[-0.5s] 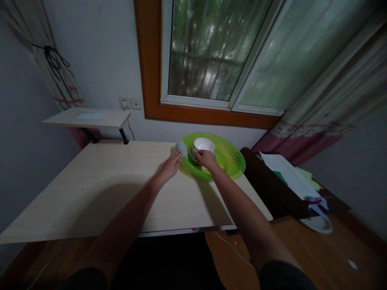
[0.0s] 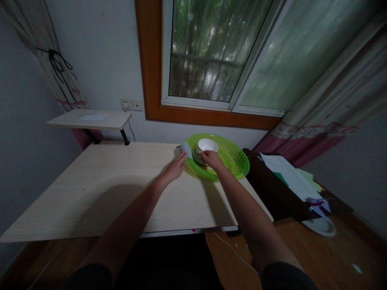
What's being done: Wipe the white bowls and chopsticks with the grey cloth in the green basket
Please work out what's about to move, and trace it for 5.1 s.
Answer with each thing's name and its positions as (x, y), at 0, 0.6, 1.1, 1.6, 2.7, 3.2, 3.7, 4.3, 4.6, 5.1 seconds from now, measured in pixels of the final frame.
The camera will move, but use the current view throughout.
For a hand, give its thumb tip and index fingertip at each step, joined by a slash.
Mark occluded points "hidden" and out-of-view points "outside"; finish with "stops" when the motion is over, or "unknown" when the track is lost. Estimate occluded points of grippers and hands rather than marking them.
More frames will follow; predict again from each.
green plastic basket: (216, 160) (214, 158) (214, 158) (214, 158) (214, 158) (214, 158) (213, 159) (210, 160) (196, 164) (174, 167)
grey cloth: (186, 149) (186, 149) (186, 149) (186, 149) (186, 149) (186, 149) (183, 148) (176, 150) (163, 154) (138, 158)
left hand: (184, 164)/(188, 152) (157, 189)/(161, 175) (160, 199)/(163, 180) (160, 199)/(163, 182) (160, 199)/(164, 181) (158, 176)/(163, 169) (179, 158)/(191, 153) (178, 162)/(183, 158) (163, 166)/(169, 162) (137, 169)/(146, 167)
right hand: (200, 153)/(200, 158) (184, 188)/(178, 179) (166, 202)/(163, 180) (165, 201)/(163, 181) unknown

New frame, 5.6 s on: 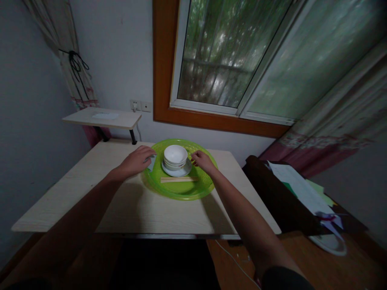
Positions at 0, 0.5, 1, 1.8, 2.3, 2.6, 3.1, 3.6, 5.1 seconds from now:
white bowl: (175, 154) (176, 154) (187, 149) (194, 177) (193, 178) (192, 179) (192, 180) (191, 179) (194, 177)
white bowl: (175, 163) (176, 163) (174, 159) (177, 158) (177, 153) (169, 155) (165, 170) (165, 172) (167, 175)
left hand: (149, 159)/(157, 155) (165, 155)/(163, 158) (169, 155)/(164, 156) (167, 161)/(164, 161) (165, 150)/(165, 151) (161, 148)/(160, 149) (160, 159)/(160, 160) (161, 164)/(160, 164) (148, 155)/(145, 154)
right hand: (192, 154)/(192, 158) (186, 157)/(186, 163) (198, 152)/(196, 159) (199, 171)/(199, 172) (199, 172)/(198, 171) (196, 170)/(194, 165) (184, 170)/(181, 169) (184, 166)/(183, 172) (207, 159)/(204, 157)

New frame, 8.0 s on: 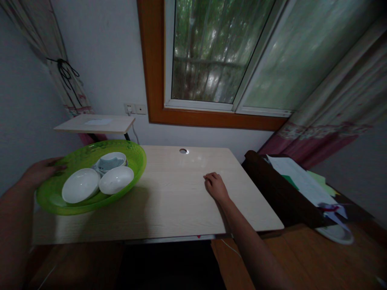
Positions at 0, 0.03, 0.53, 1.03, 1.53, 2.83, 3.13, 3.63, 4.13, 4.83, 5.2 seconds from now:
left hand: (73, 161)/(68, 161) (72, 161)/(67, 161) (122, 168)/(126, 166) (158, 201)/(164, 194) (158, 201)/(164, 193) (168, 197)/(170, 182) stops
right hand: (208, 181)/(203, 178) (208, 181)/(203, 178) (208, 180)/(203, 178) (207, 183)/(201, 181) (207, 184)/(201, 182) (175, 198)/(174, 181) (173, 200)/(172, 182) unknown

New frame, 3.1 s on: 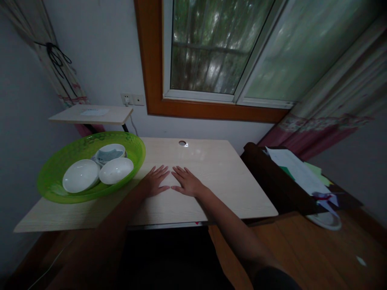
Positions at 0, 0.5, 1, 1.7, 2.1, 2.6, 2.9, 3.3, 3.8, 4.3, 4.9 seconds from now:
green plastic basket: (93, 166) (93, 166) (93, 166) (93, 166) (93, 166) (93, 166) (93, 166) (92, 168) (98, 166) (137, 162) (154, 162)
left hand: (168, 188)/(170, 173) (169, 188)/(171, 173) (168, 188)/(171, 173) (168, 188)/(171, 173) (168, 188)/(171, 173) (166, 178)/(168, 170) (145, 157)/(144, 153) (138, 157)/(140, 157) (148, 157)/(148, 160) (178, 162)/(176, 163) (188, 160)/(185, 163)

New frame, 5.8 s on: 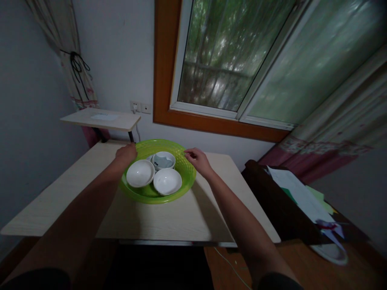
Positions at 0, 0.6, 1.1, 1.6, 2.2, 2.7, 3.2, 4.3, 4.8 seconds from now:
grey cloth: (162, 162) (159, 162) (176, 157) (177, 158) (167, 163) (168, 164) (172, 156) (188, 158) (183, 157)
right hand: (185, 155)/(183, 154) (163, 165)/(162, 163) (173, 153)/(181, 153) (174, 155)/(180, 154) (169, 166)/(169, 164) (177, 167)/(173, 166) (181, 149)/(180, 150) (188, 167)/(186, 169) (185, 163)/(185, 166)

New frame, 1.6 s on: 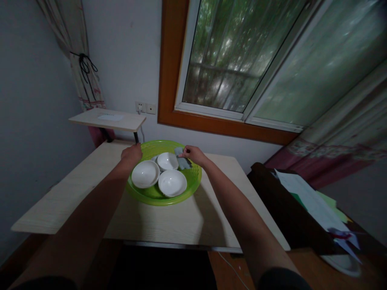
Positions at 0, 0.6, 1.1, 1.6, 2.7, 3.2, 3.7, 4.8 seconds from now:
grey cloth: (182, 160) (172, 164) (173, 165) (177, 158) (193, 160) (188, 159) stops
right hand: (179, 156)/(185, 155) (173, 167)/(174, 165) (181, 169)/(177, 167) (187, 150)/(185, 151) (193, 169)/(191, 171) (190, 165)/(190, 168) (183, 168)/(187, 168) (185, 169)/(188, 168)

